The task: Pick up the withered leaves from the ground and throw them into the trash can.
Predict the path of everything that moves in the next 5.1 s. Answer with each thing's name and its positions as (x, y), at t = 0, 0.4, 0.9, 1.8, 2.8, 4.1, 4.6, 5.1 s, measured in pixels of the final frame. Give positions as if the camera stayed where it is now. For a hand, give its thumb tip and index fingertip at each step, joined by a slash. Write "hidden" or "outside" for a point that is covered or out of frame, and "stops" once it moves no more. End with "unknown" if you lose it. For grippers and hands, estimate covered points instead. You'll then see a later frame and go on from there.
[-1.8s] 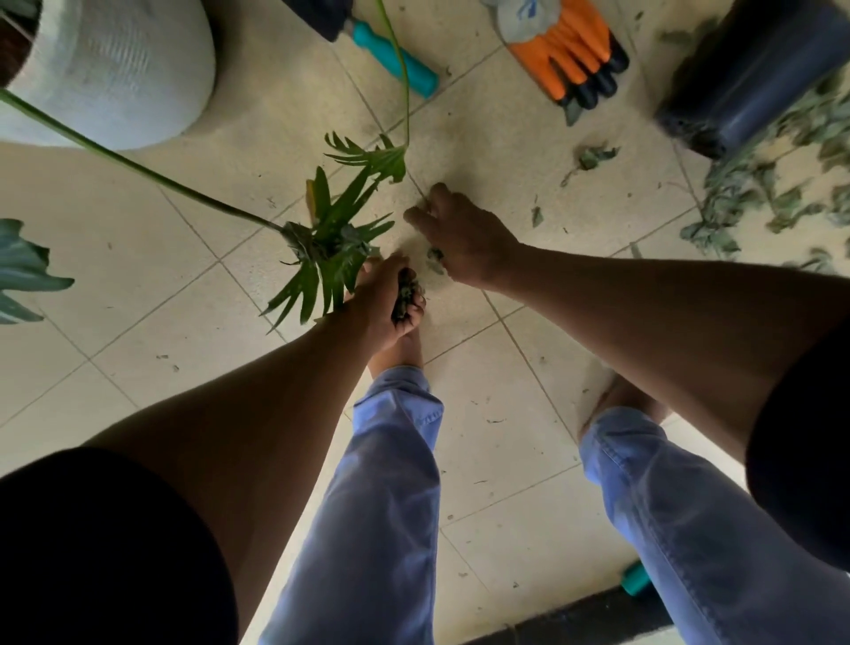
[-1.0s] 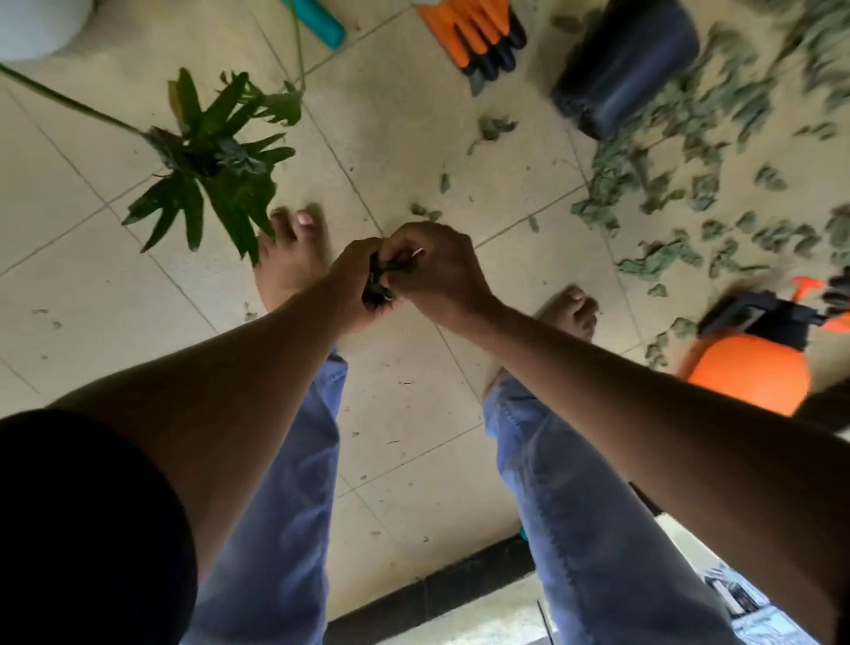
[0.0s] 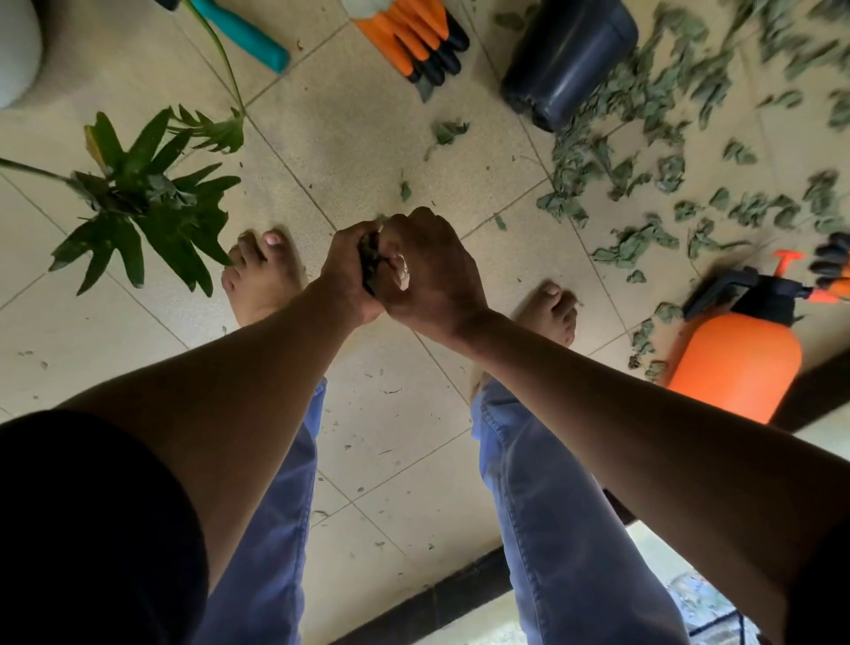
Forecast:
bunch of withered leaves: (371, 261) (348, 258) (336, 256) (425, 277) (583, 307) (566, 308) (574, 300) (553, 284)
orange pump spray bottle: (740, 354) (740, 354) (740, 354) (740, 354) (740, 354) (740, 354) outside (750, 346)
left hand: (387, 236)/(385, 243) (342, 220)/(332, 235) (346, 225)/(341, 242) (447, 239)/(451, 254) (621, 286)/(628, 288) (594, 321)/(586, 316) (606, 314)/(596, 309) (586, 294)/(576, 289)
right hand: (381, 267)/(394, 250) (421, 191)/(444, 118) (392, 240)/(378, 223) (444, 263)/(426, 255) (642, 286)/(643, 289) (651, 366)/(687, 367) (716, 361)/(720, 348) (646, 321)/(651, 292)

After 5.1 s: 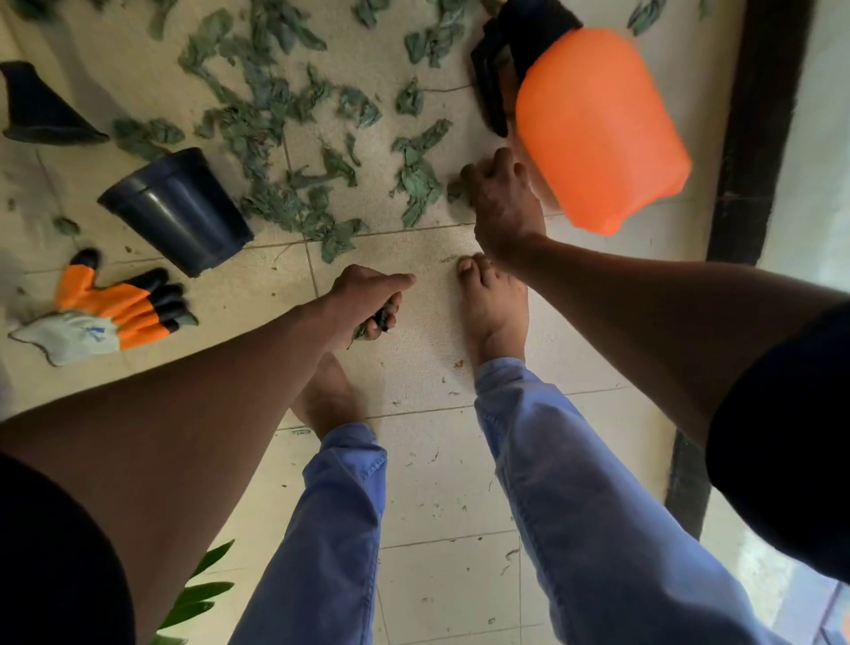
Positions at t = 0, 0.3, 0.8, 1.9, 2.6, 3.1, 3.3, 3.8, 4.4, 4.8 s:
bunch of withered leaves: (379, 321) (367, 310) (303, 303) (272, 318) (317, 285) (330, 290) (334, 295) (303, 281) (298, 292) (294, 290)
left hand: (416, 280)/(396, 300) (391, 264)/(377, 289) (323, 280)/(331, 281) (291, 273)/(297, 273) (318, 242)/(316, 261) (329, 249)/(326, 271) (333, 258)/(331, 275) (292, 240)/(309, 252) (303, 264)/(305, 276) (297, 259)/(299, 265)
right hand: (500, 209)/(476, 181) (466, 243)/(468, 235) (303, 318)/(281, 307) (281, 298)/(279, 300) (412, 229)/(410, 144) (410, 198)/(394, 208) (347, 237)/(336, 243) (314, 275)/(303, 284) (308, 293)/(278, 258) (303, 298)/(280, 262)

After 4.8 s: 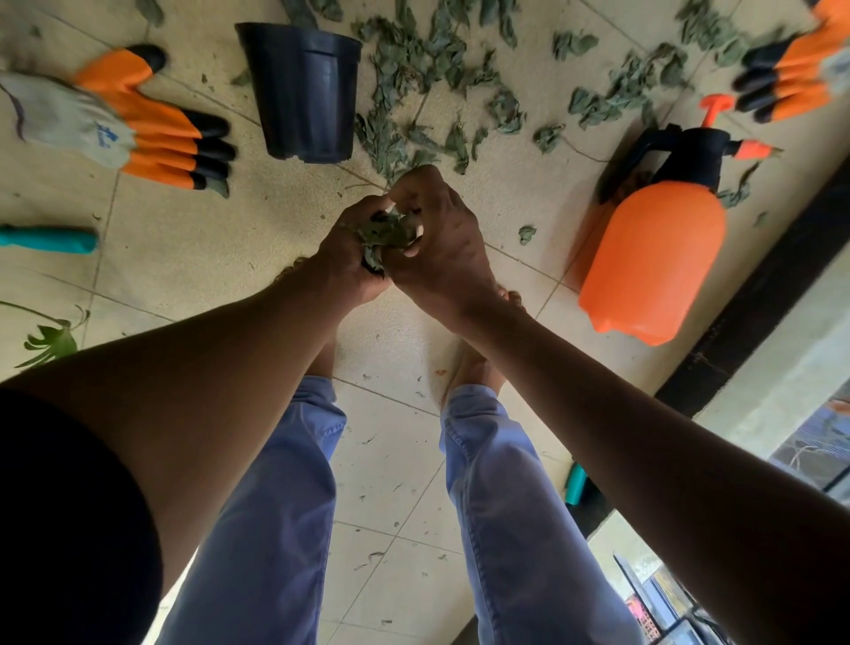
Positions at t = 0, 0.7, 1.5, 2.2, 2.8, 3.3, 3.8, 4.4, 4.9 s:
bunch of withered leaves: (385, 237) (389, 233) (381, 255) (357, 263) (380, 285) (346, 294) (323, 283) (320, 291) (328, 291)
left hand: (391, 208)/(405, 218) (403, 201)/(403, 220) (393, 214)/(382, 228) (382, 225)/(366, 238) (407, 251)/(388, 263) (370, 257)/(356, 270) (349, 244)/(331, 260) (345, 253)/(328, 268) (354, 253)/(337, 269)
right hand: (395, 250)/(398, 207) (395, 247)/(392, 257) (511, 267)/(517, 229) (538, 286)/(521, 255) (502, 300)/(500, 284) (425, 259)/(435, 226) (414, 229)/(404, 179) (416, 234)/(380, 186) (421, 259)/(394, 215)

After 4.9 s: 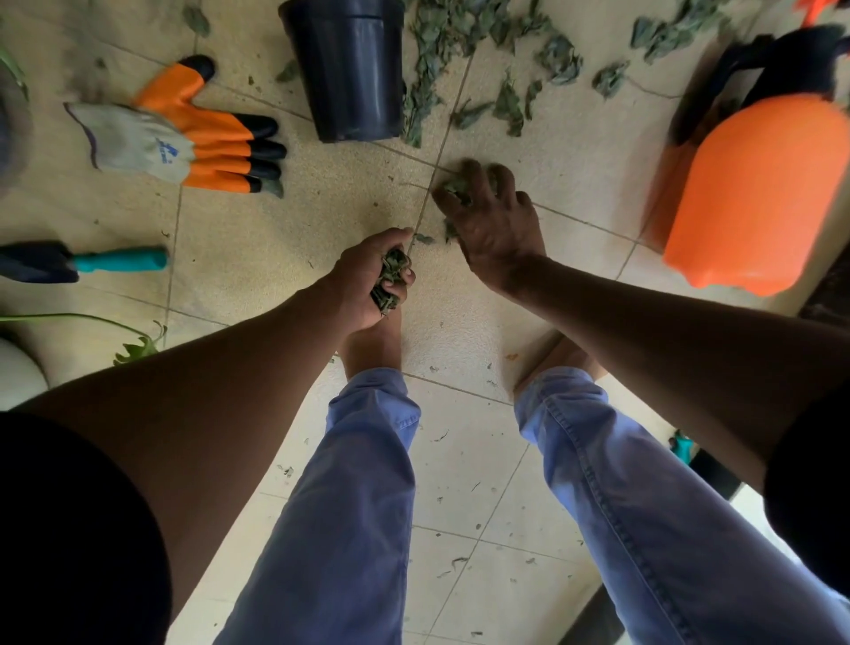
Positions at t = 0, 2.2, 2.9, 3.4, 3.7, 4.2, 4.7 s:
bunch of withered leaves: (390, 277) (420, 248) (356, 252) (331, 268) (328, 270) (336, 267) (374, 211)
left hand: (412, 235)/(397, 252) (432, 217)/(436, 217) (368, 210)/(355, 228) (348, 224)/(334, 240) (349, 229)/(335, 242) (357, 225)/(339, 242) (385, 179)/(378, 211)
right hand: (482, 233)/(449, 189) (433, 237)/(436, 223) (445, 219)/(437, 184) (432, 234)/(423, 201) (423, 215)/(426, 208) (423, 224)/(424, 222) (380, 242)/(387, 246)

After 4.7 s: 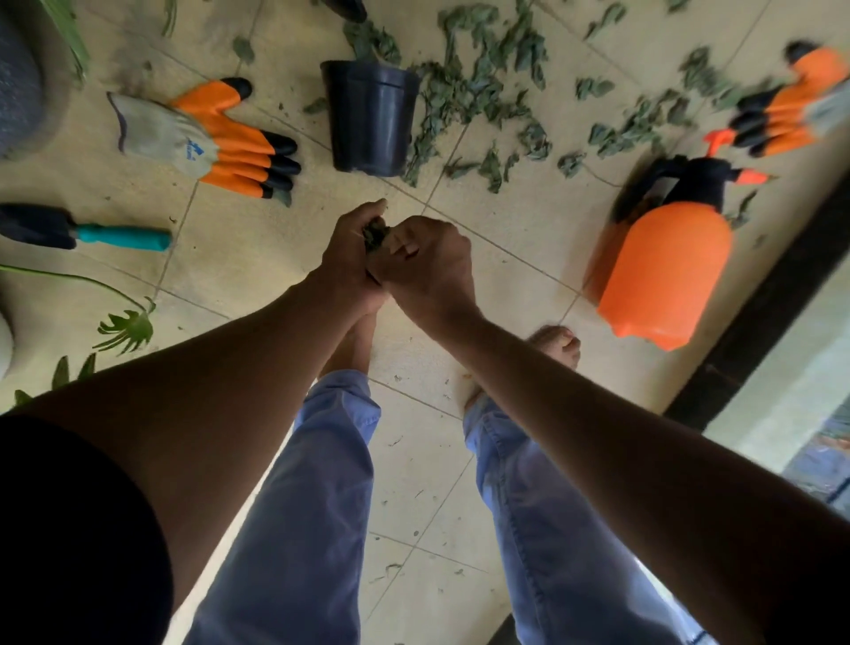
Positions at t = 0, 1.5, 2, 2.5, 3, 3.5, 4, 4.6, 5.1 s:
bunch of withered leaves: (376, 235) (375, 257) (377, 257) (366, 235) (330, 208) outside outside outside outside
left hand: (387, 211)/(380, 236) (394, 220)/(377, 231) (394, 218)/(377, 230) (366, 178)/(413, 206) (303, 151)/(347, 144) outside outside outside outside
right hand: (378, 260)/(383, 265) (416, 139)/(412, 100) (444, 174)/(429, 168) (389, 220)/(363, 196) (322, 175)/(288, 138) outside outside outside outside

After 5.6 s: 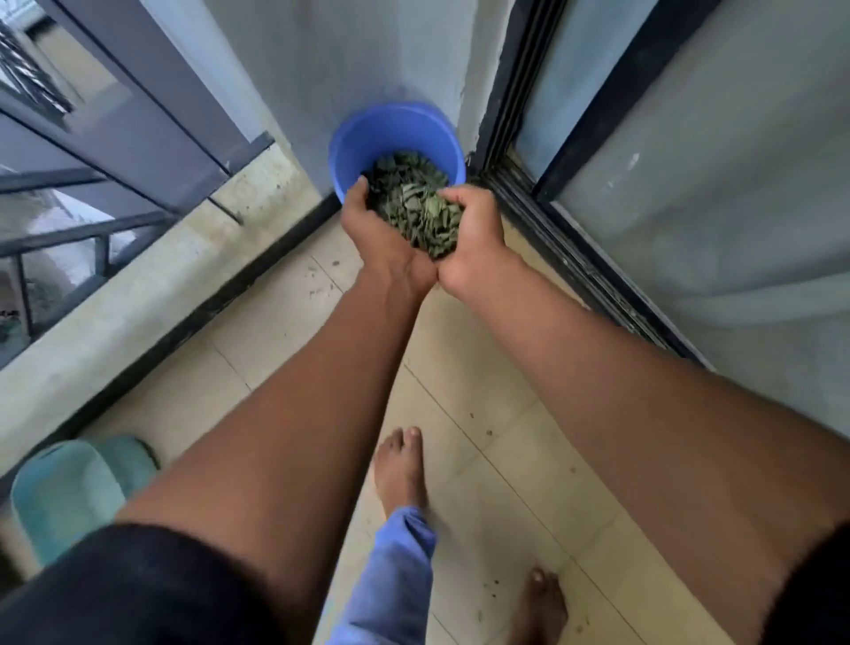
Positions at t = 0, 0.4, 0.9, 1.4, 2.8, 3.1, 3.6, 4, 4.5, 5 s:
left hand: (377, 165)/(418, 158) (390, 407)/(406, 420) (492, 317)/(502, 320) (631, 623)/(638, 625) outside outside outside outside outside outside
right hand: (429, 199)/(422, 204) (439, 97)/(423, 134) (496, 302)/(477, 307) outside outside outside outside outside outside outside

